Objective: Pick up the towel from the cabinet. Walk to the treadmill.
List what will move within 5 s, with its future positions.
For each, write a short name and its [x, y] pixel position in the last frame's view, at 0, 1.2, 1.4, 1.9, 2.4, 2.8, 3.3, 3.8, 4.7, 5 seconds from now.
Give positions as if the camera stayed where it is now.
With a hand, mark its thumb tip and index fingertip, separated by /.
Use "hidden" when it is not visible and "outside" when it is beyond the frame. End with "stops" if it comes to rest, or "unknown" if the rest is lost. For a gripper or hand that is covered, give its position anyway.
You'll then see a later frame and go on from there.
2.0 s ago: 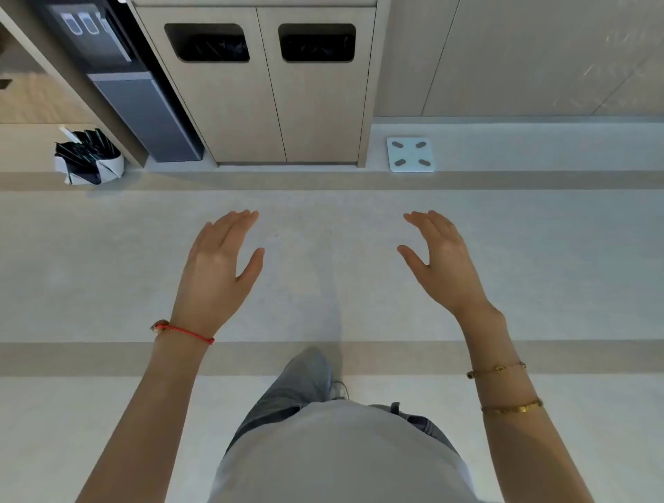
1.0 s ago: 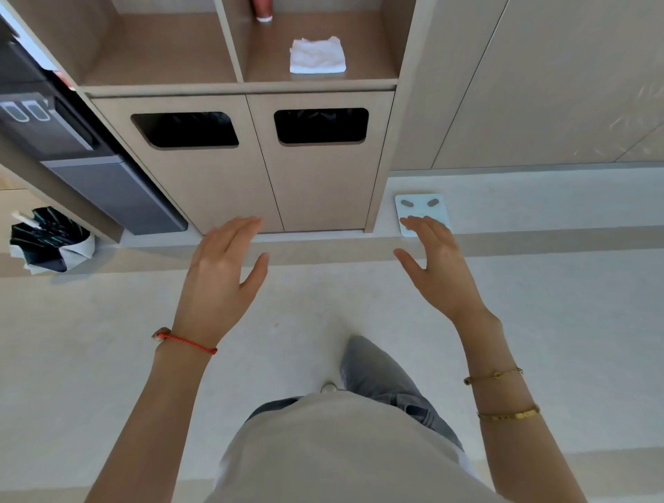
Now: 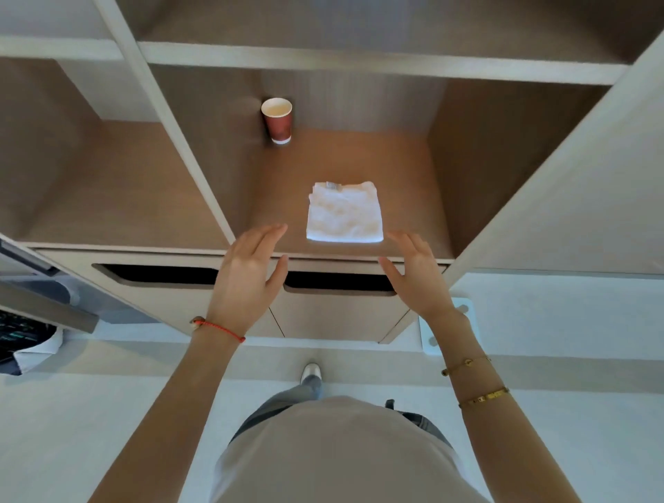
white towel: [344, 213] [343, 217] [357, 219] [409, 272] [550, 458] outside outside hidden hidden hidden
left hand: [279, 258]/[279, 229] [295, 236]/[295, 223] [297, 232]/[299, 221] [334, 252]/[344, 240] [484, 365]/[501, 355] outside outside outside unknown
right hand: [384, 257]/[388, 235] [356, 225]/[367, 214] [367, 227]/[378, 216] [416, 290]/[433, 280] [547, 486]/[581, 490] outside outside unknown

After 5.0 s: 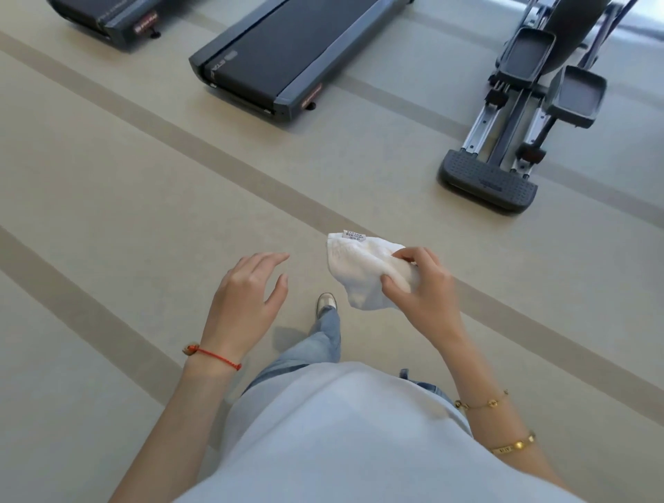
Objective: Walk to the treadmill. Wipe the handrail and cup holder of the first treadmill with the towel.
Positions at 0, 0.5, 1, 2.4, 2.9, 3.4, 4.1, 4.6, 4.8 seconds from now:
white towel: [368, 271] [382, 104] outside outside outside outside outside outside outside
left hand: [278, 278]/[282, 259] [308, 98]/[311, 86] [351, 3]/[350, 0] outside outside outside outside stops
right hand: [385, 281]/[394, 260] [395, 112]/[403, 96] outside outside outside outside outside outside outside

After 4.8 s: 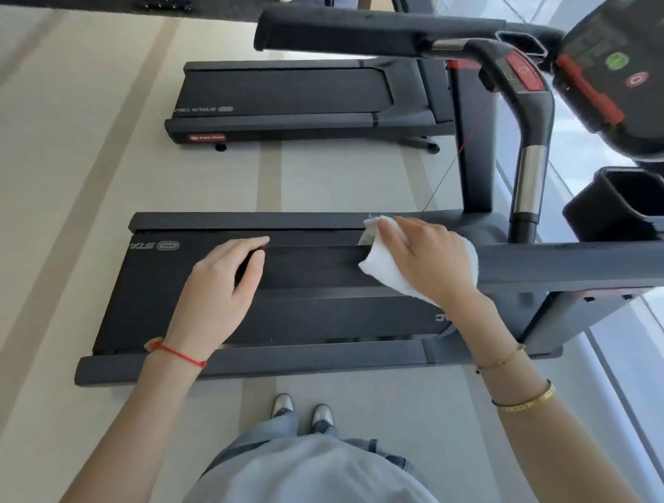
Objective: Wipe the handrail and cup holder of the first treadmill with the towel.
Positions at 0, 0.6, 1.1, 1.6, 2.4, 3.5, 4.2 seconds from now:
white towel: [417, 260] [371, 264] [333, 261] [302, 260] [376, 267] [488, 269] [503, 260]
left hand: [257, 254]/[267, 241] [233, 255]/[248, 244] [233, 262]/[246, 247] [237, 264]/[246, 249] [316, 248]/[326, 233] [392, 237]/[389, 252] [386, 238]/[383, 253]
right hand: [387, 235]/[386, 237] [320, 234]/[331, 242] [280, 231]/[303, 247] [264, 228]/[283, 247] [337, 253]/[346, 239] [459, 241]/[461, 253] [469, 232]/[480, 248]

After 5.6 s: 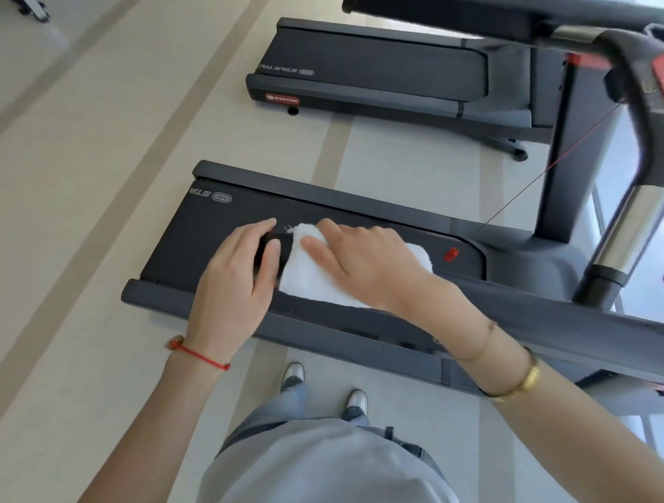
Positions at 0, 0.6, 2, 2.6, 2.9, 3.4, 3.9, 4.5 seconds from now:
white towel: [351, 269] [328, 257] [431, 292] [650, 348] outside outside outside [614, 339]
left hand: [271, 241]/[272, 222] [257, 239]/[270, 217] [331, 239]/[341, 243] [547, 295]/[543, 294] [600, 297]/[567, 310] [627, 306]/[583, 319] [621, 302]/[585, 322] [516, 288]/[501, 294]
right hand: [305, 240]/[328, 244] [295, 220]/[315, 250] [405, 265]/[421, 255] [626, 324]/[627, 306] [658, 318]/[643, 330] outside outside [581, 312]/[579, 310]

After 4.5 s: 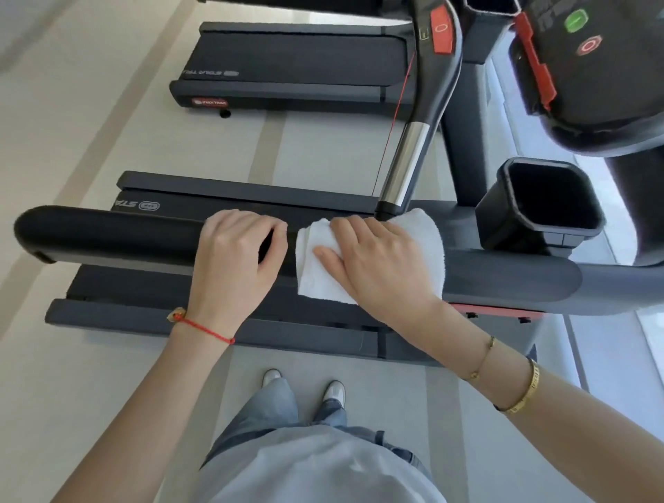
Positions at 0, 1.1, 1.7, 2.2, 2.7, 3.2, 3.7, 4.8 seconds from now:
white towel: [370, 259] [140, 224] [117, 222] [161, 234] [175, 236] [188, 238] [213, 243] [428, 270]
left hand: [274, 224]/[276, 235] [40, 192]/[76, 197] [29, 191]/[72, 198] [31, 195]/[70, 201] [28, 193]/[67, 203] [28, 192]/[69, 205] [111, 196]/[134, 213] [345, 235]/[346, 248]
right hand: [323, 236]/[351, 240] [84, 214]/[127, 212] [55, 195]/[115, 208] [125, 195]/[165, 219] [134, 225]/[170, 204] [147, 235]/[184, 205] [171, 220]/[207, 209] [389, 255]/[404, 236]

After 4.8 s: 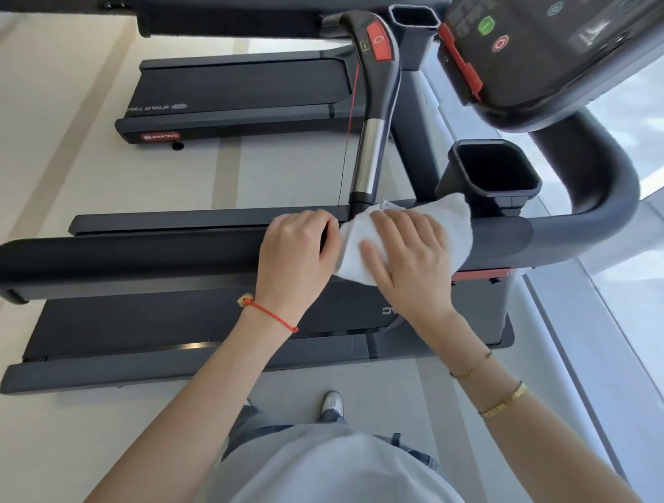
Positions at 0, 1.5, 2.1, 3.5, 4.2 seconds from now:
white towel: [405, 241] [539, 236] [548, 182] [501, 165] [505, 179]
left hand: [326, 221]/[328, 234] [422, 216]/[425, 211] [474, 159]/[457, 150] [465, 154]/[458, 149] [470, 152]/[455, 148]
right hand: [368, 233]/[378, 216] [527, 229]/[533, 218] [539, 159]/[542, 152] [487, 146]/[472, 132] [499, 159]/[503, 152]

